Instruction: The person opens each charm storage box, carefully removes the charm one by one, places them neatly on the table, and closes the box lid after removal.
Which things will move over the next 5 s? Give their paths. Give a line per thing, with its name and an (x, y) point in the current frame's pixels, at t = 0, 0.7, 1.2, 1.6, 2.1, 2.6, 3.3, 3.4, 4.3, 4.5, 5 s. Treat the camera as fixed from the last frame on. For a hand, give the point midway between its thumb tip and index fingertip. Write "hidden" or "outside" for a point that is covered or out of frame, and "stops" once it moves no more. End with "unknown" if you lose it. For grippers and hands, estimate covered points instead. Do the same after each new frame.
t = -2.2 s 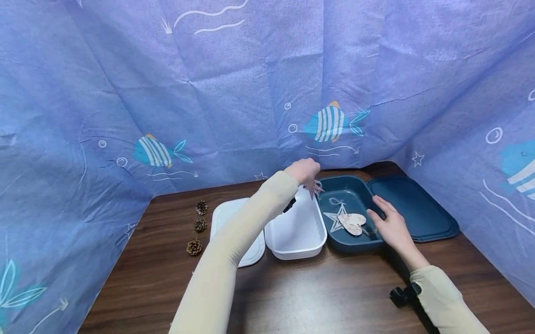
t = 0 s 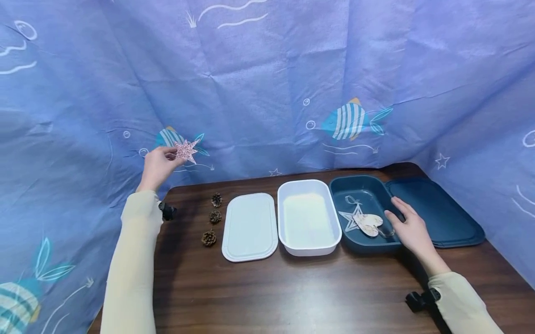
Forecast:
pink glitter star ornament: (186, 150) (169, 181) (175, 198) (182, 208) (183, 210) (183, 210) (182, 211) (181, 212) (187, 208) (189, 205) (191, 202)
left hand: (179, 153) (163, 185) (170, 202) (177, 211) (177, 218) (178, 218) (176, 218) (175, 220) (179, 217) (182, 215) (182, 212)

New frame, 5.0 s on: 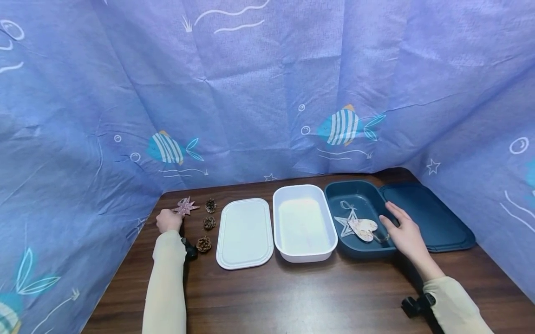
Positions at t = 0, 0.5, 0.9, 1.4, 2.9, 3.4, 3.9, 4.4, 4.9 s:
left hand: (176, 217) (172, 212) (163, 201) (168, 195) (285, 159) (334, 166) (365, 187) (373, 206) (372, 227)

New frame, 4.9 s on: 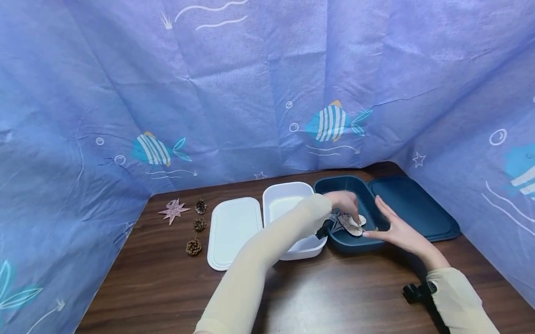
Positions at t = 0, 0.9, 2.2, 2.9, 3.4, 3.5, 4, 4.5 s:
cream heart ornament: (353, 225) (358, 235) (350, 233) (341, 207) (329, 178) (324, 173) (286, 149) (231, 138)
left hand: (361, 222) (360, 237) (353, 231) (343, 202) (329, 172) (325, 167) (282, 145) (223, 135)

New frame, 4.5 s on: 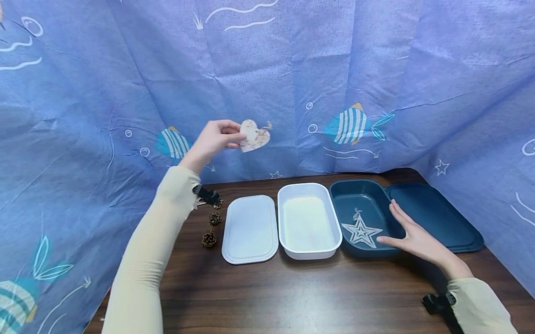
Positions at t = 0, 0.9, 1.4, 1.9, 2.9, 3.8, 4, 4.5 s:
cream heart ornament: (253, 136) (168, 168) (170, 197) (175, 214) (181, 227) stops
left hand: (245, 133) (155, 166) (160, 197) (168, 214) (173, 231) stops

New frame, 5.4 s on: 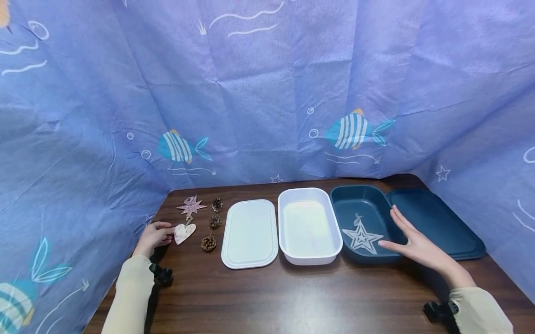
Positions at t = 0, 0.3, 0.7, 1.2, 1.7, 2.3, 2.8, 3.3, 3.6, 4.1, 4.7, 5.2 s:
left hand: (169, 230) (168, 215) (186, 192) (226, 163) (277, 147) (347, 157) (393, 181) (400, 216) (395, 228) (390, 235) (384, 247) (384, 247)

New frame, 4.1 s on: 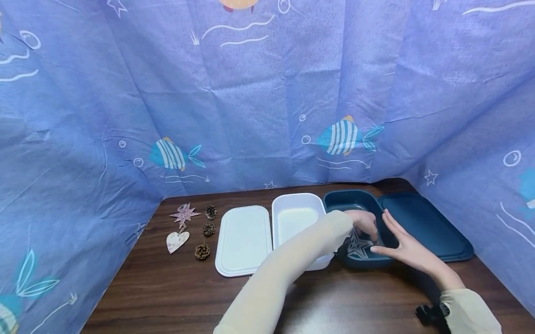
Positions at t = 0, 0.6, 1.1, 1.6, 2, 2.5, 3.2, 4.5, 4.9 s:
white five-pointed star ornament: (358, 246) (356, 244) (356, 245) (355, 245) (355, 245) (354, 230) (349, 203) (246, 171) (209, 172)
left hand: (381, 238) (376, 250) (376, 251) (376, 241) (375, 240) (374, 226) (371, 192) (251, 154) (211, 151)

